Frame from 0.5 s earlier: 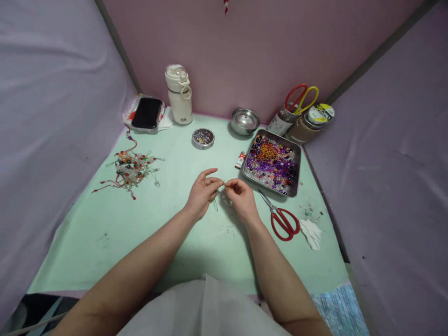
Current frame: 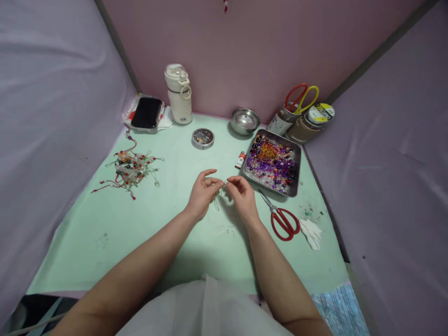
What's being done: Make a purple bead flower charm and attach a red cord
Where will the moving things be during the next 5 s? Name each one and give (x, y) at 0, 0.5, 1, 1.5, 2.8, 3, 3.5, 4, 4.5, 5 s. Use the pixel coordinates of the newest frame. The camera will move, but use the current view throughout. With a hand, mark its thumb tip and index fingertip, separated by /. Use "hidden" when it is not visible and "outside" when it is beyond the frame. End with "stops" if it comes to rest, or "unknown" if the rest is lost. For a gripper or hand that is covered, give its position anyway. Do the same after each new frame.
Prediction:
left hand: (225, 181)/(216, 171) (226, 182)/(220, 175) (223, 181)/(216, 172) (224, 182)/(217, 173) (223, 181)/(216, 173) (222, 180)/(214, 171) (222, 180)/(213, 171) (223, 183)/(223, 174) (224, 185)/(225, 174) (225, 186)/(226, 183)
right hand: (227, 183)/(228, 182) (232, 181)/(232, 183) (221, 189)/(221, 192) (225, 184)/(226, 182) (226, 184)/(227, 186) (227, 184)/(225, 186) (223, 186)/(223, 188) (226, 185)/(226, 191) (227, 183)/(229, 185) (226, 184)/(227, 187)

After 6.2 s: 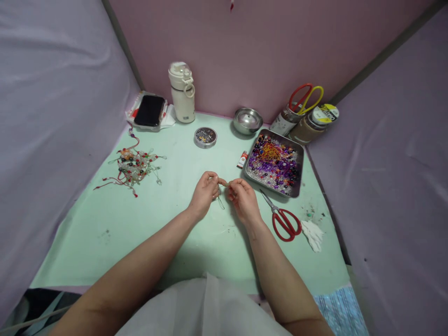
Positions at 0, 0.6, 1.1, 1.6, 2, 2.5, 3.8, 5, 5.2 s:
left hand: (219, 173)/(216, 179) (229, 185)/(219, 177) (222, 192)/(222, 175) (227, 184)/(216, 172) (228, 184)/(217, 171) (227, 182)/(220, 172) (225, 181)/(217, 168) (228, 182)/(222, 174) (226, 183)/(221, 173)

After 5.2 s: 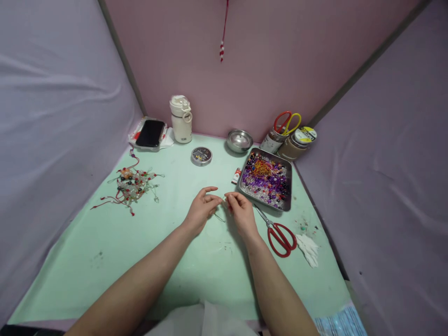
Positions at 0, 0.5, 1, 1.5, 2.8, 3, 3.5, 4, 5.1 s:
left hand: (222, 199)/(217, 189) (221, 198)/(215, 188) (221, 198)/(215, 189) (222, 198)/(216, 189) (223, 200)/(218, 194) (224, 198)/(221, 193) (221, 195)/(219, 198) (223, 195)/(221, 199) (221, 204)/(217, 193)

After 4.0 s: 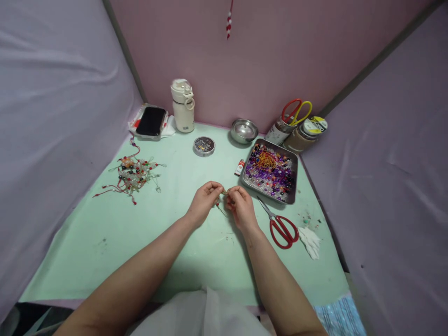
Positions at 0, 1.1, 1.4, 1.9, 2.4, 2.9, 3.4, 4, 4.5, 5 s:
left hand: (225, 186)/(223, 190) (223, 195)/(219, 184) (225, 191)/(219, 181) (224, 190)/(220, 180) (223, 190)/(218, 181) (224, 190)/(219, 182) (224, 189)/(218, 181) (224, 188)/(218, 183) stops

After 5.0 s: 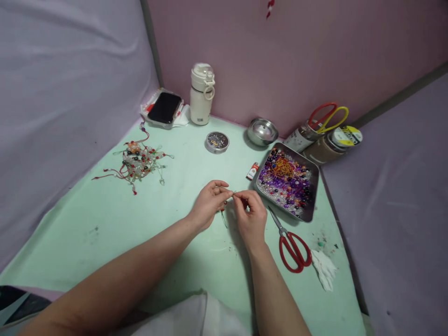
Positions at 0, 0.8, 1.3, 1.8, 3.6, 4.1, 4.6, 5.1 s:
left hand: (235, 191)/(227, 187) (234, 193)/(228, 189) (235, 194)/(230, 188) (236, 194)/(232, 189) (236, 194)/(234, 196) stops

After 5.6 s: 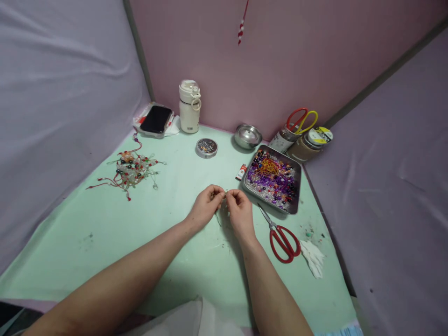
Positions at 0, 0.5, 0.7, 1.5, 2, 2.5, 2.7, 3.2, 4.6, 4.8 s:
left hand: (226, 193)/(224, 195) (224, 191)/(222, 193) (224, 191)/(222, 194) (225, 194)/(224, 196) (226, 193)/(224, 194) (227, 192)/(225, 195) (228, 192)/(225, 195) (227, 192)/(225, 195) (219, 182)/(226, 191) (218, 183)/(232, 200)
right hand: (228, 193)/(226, 196) (228, 192)/(225, 192) (227, 192)/(225, 192) (229, 191)/(228, 194) (228, 191)/(227, 194) (231, 190)/(229, 194) (232, 190)/(230, 194) (235, 189)/(234, 193) (227, 197)/(228, 198) (235, 185)/(235, 186)

